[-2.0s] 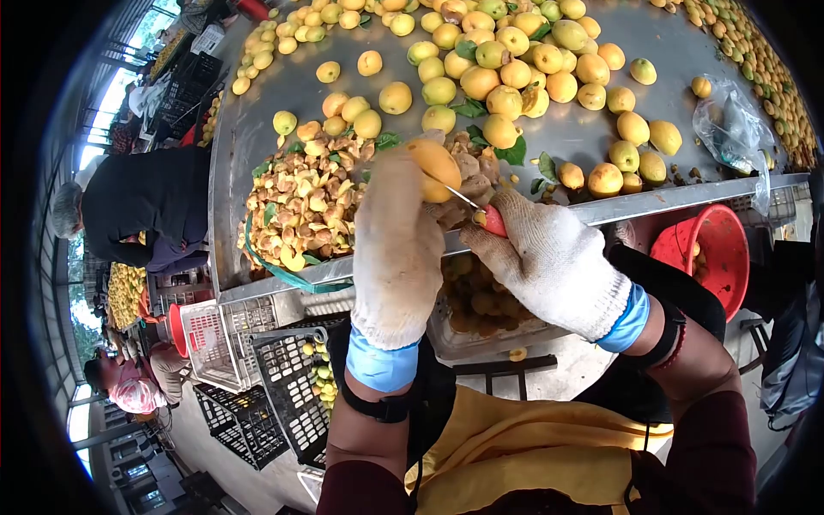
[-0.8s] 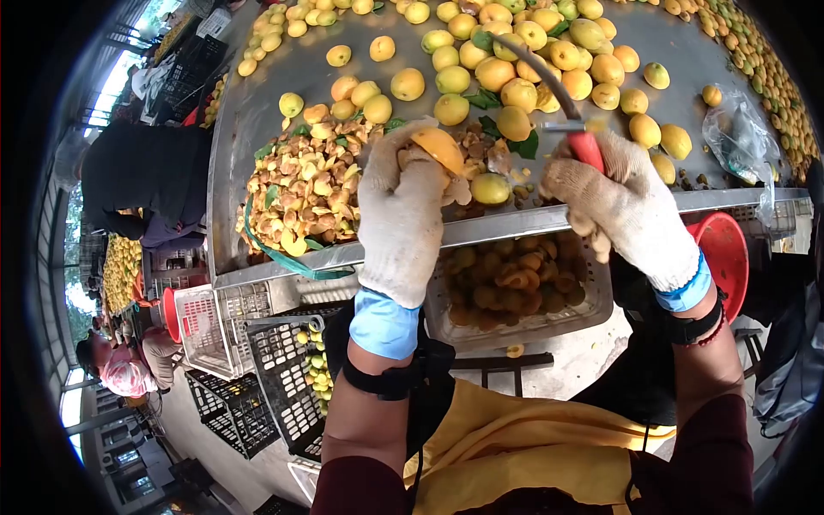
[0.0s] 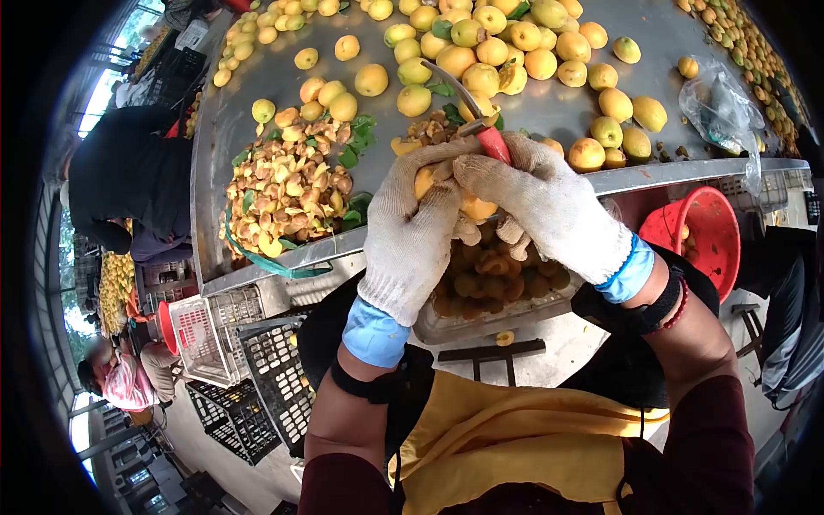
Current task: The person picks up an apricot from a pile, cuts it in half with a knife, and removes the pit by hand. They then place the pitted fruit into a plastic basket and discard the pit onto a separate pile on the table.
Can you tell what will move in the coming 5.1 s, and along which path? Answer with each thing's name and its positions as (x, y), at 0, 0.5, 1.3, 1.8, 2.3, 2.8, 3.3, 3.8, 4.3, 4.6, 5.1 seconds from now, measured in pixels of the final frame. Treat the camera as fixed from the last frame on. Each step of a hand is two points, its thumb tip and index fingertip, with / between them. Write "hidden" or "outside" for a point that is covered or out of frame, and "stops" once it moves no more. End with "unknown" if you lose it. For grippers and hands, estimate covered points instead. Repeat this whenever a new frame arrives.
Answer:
red-handled curved knife: (482, 122) (499, 147) (608, 106) (517, 208) (497, 219) (487, 226) (494, 247) (494, 245) (472, 220) (443, 216) (439, 191)
orange apricot: (461, 193) (492, 220) hidden hidden hidden hidden hidden hidden hidden hidden hidden
yellow apricot: (474, 108) (474, 108) (479, 113) (438, 190) (417, 186) (415, 177) (423, 191) (416, 195) (406, 179) (363, 158) (389, 139)
left hand: (440, 197)/(453, 150) (378, 151)/(413, 150) (487, 142)/(482, 60) (436, 233)/(431, 111) (413, 230)/(415, 115) (418, 199)/(401, 115) (421, 207)/(406, 126) (420, 216)/(394, 127) (400, 201)/(397, 127) (320, 176)/(388, 116) (335, 145)/(435, 104)
right hand: (465, 164)/(464, 179) (494, 190)/(499, 198) (609, 131)/(586, 166) (517, 239)/(507, 276) (495, 248)/(491, 278) (478, 257)/(457, 247) (479, 279)/(464, 261) (473, 283)/(473, 276) (456, 245)/(464, 284) (433, 241)/(458, 288) (447, 219)/(461, 237)

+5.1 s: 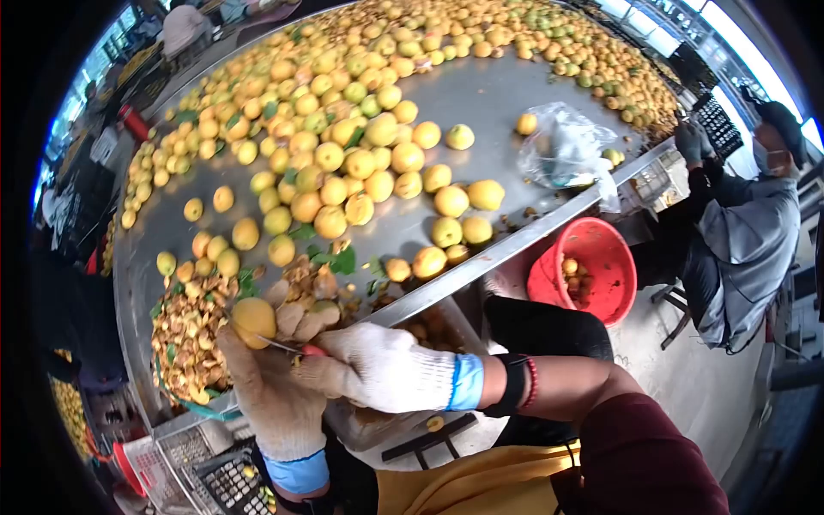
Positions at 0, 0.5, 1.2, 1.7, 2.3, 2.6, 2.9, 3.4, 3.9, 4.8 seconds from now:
red-handled curved knife: (296, 350) (304, 337) (296, 341) (291, 334) (300, 321) (295, 332) (293, 339) (310, 277) (311, 279) (364, 213)
yellow apricot: (252, 322) (266, 317) (259, 324) (260, 314) (268, 317) (258, 322) (262, 327) (298, 326) (300, 338) (325, 344)
left hand: (219, 340)/(275, 288) (222, 319)/(284, 280) (229, 320)/(275, 287) (232, 317)/(258, 283) (238, 313)/(269, 290) (259, 315)/(269, 294) (241, 326)/(274, 290) (309, 329)/(280, 290) (287, 334)/(279, 294) (284, 327)/(307, 300)
right hand: (302, 374)/(325, 376) (307, 355)/(338, 384) (295, 361)/(329, 390) (286, 354)/(323, 384) (301, 351)/(316, 332) (298, 360)/(313, 343) (295, 370)/(306, 357) (305, 308)/(317, 307) (302, 319)/(298, 309) (330, 192)/(316, 243)

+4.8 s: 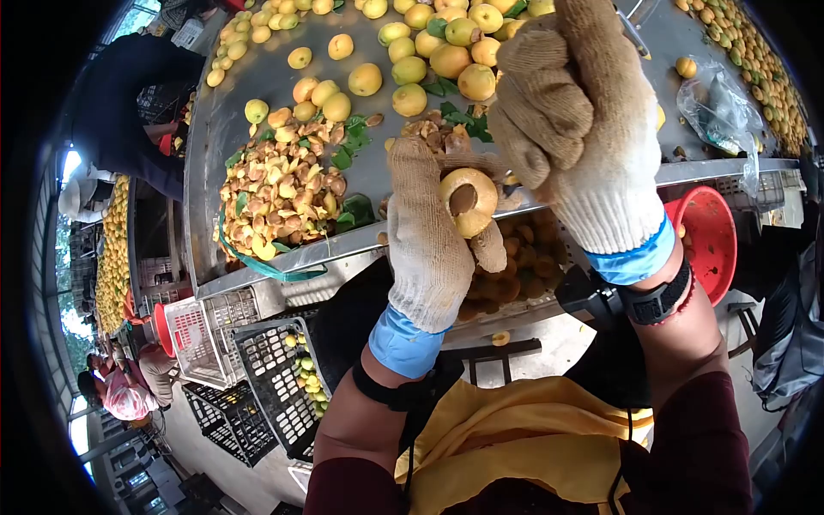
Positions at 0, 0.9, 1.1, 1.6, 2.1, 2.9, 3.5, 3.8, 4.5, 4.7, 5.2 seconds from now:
red-handled curved knife: (631, 32) (519, 31) (508, 41) outside (470, 51) (666, 32) (537, 134) (477, 200) (482, 219) (502, 240) (453, 213)
yellow apricot: (467, 201) (456, 212) (451, 212) (397, 123) (369, 131) hidden hidden hidden hidden hidden hidden
yellow-green apricot: hidden hidden hidden hidden hidden hidden (447, 183) (385, 170) (396, 185) (397, 206) (384, 175)
left hand: (423, 162)/(452, 145) (378, 145)/(422, 123) (391, 148)/(435, 129) (351, 106)/(406, 90) (333, 128)/(369, 96) (505, 89)/(466, 68) (490, 222)/(440, 118) (426, 218)/(352, 109) (432, 234)/(361, 129) (413, 267)/(345, 136) (334, 212)/(386, 124)
right hand: outside/(553, 38) (430, 89)/(406, 64) (442, 36)/(410, 68) outside/(481, 31) (443, 80)/(448, 87) (650, 33)/(622, 41) (541, 161)/(509, 183) (472, 244)/(466, 216) (468, 263)/(492, 248) (478, 280)/(504, 265) (443, 259)/(441, 206)

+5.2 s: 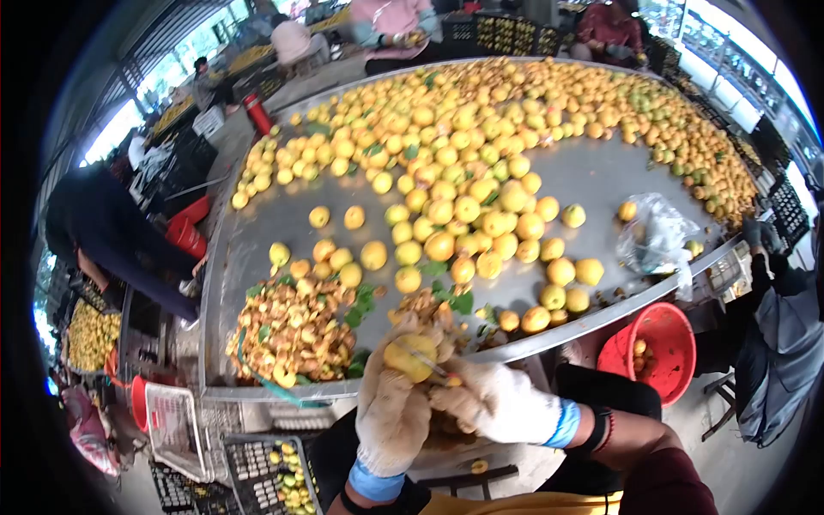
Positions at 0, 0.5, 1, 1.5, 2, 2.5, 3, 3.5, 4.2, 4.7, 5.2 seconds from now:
red-handled curved knife: (443, 373) (443, 379) (440, 370) (429, 370) (431, 357) (426, 359) (424, 359) (490, 304) (476, 319) (444, 333) (544, 284)
yellow-green apricot: (411, 357) (406, 357) (400, 345) (396, 347) (395, 332) (402, 330) (401, 336) (394, 334) (448, 365) (441, 371) (471, 370)
left hand: (393, 376)/(407, 322) (408, 372)/(396, 318) (412, 351)/(403, 305) (391, 354)/(400, 306) (381, 336)/(403, 302) (380, 329)/(411, 308) (383, 329)/(414, 314) (387, 333)/(406, 320) (432, 372)/(435, 352) (408, 351)/(443, 343) (437, 348)/(472, 345)
right hand: (439, 398)/(435, 368) (437, 405)/(446, 411) (430, 391)/(443, 406) (420, 392)/(435, 410) (422, 377)/(439, 405) (419, 377)/(435, 395) (419, 374)/(438, 397) (465, 355)/(464, 345) (467, 346)/(450, 342) (452, 357)/(448, 343) (569, 280)/(535, 328)

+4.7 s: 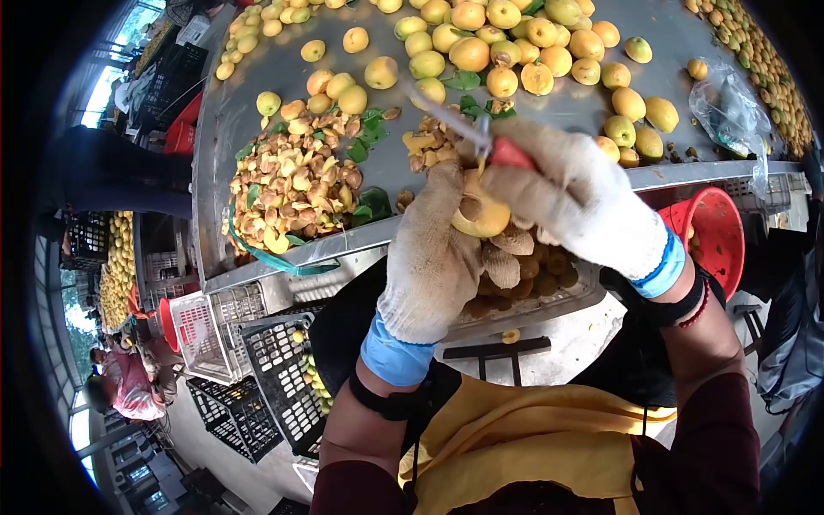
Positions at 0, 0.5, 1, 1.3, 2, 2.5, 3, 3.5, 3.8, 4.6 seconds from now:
red-handled curved knife: (484, 139) (684, 45) (616, 41) (582, 40) (536, 19) (505, 9) (595, 13) (653, 51) (656, 50) (532, 174)
yellow-green apricot: (479, 206) (527, 206) (507, 230) (507, 233) (499, 192) (447, 133) hidden hidden hidden hidden
large orange apricot: (469, 54) (469, 54) (469, 54) (469, 54) (469, 54) (469, 54) (469, 54) hidden hidden (425, 118)
left hand: (425, 172)/(481, 164) (473, 163)/(527, 168) (460, 176)/(462, 160) (487, 181)/(480, 166) (461, 138)/(491, 132) (398, 93)/(451, 109) (459, 157)/(477, 135) (481, 58)/(458, 41) (483, 66)/(459, 41) (352, 110)/(445, 69)
right hand: (499, 178)/(491, 157) (719, 57)/(672, 123) (549, 109)/(526, 52) (480, 155)/(487, 61) (537, 14)/(539, 90) (449, 3)/(446, 60) outside/(535, 23) (649, 31)/(620, 40) (651, 37)/(621, 54) (550, 202)/(513, 224)

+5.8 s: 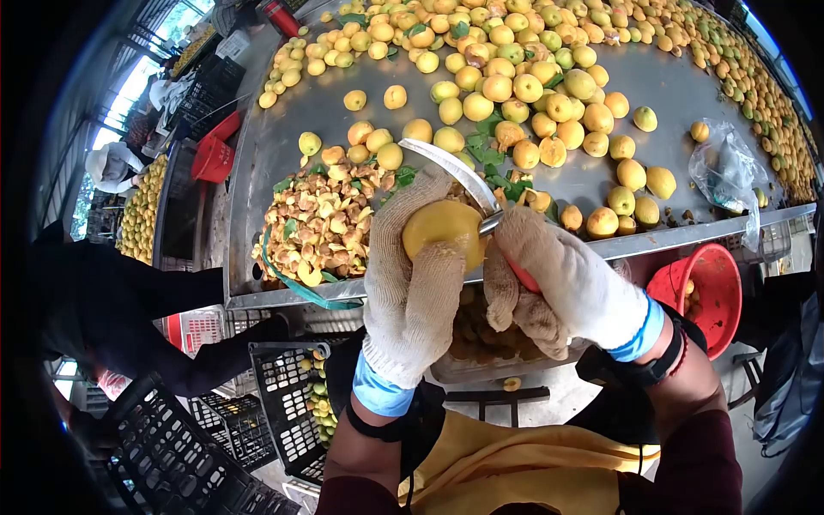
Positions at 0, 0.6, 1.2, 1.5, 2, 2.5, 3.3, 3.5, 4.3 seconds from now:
red-handled curved knife: (494, 219) (498, 253) (487, 227) (487, 230) (487, 235) (487, 239) (484, 245) (477, 245) (474, 242)
large orange apricot: (444, 234) (415, 210) (437, 196) (431, 214) (437, 205) (450, 208) (440, 209) (442, 212) (443, 205)
left hand: (448, 245)/(437, 189) (354, 202)/(433, 163) (435, 212)/(428, 179) (397, 213)/(441, 193) (398, 204)/(436, 177) (444, 210)/(439, 175) (404, 189)/(447, 169) (400, 196)/(473, 182) (442, 194)/(475, 185)
right hand: (516, 223)/(480, 271) (501, 279)/(472, 290) (493, 257)/(499, 299) (512, 248)/(501, 258) (497, 258)/(493, 257) (479, 268)/(472, 262) (472, 285)/(491, 275) (465, 276)/(492, 266) (473, 267)/(488, 242)

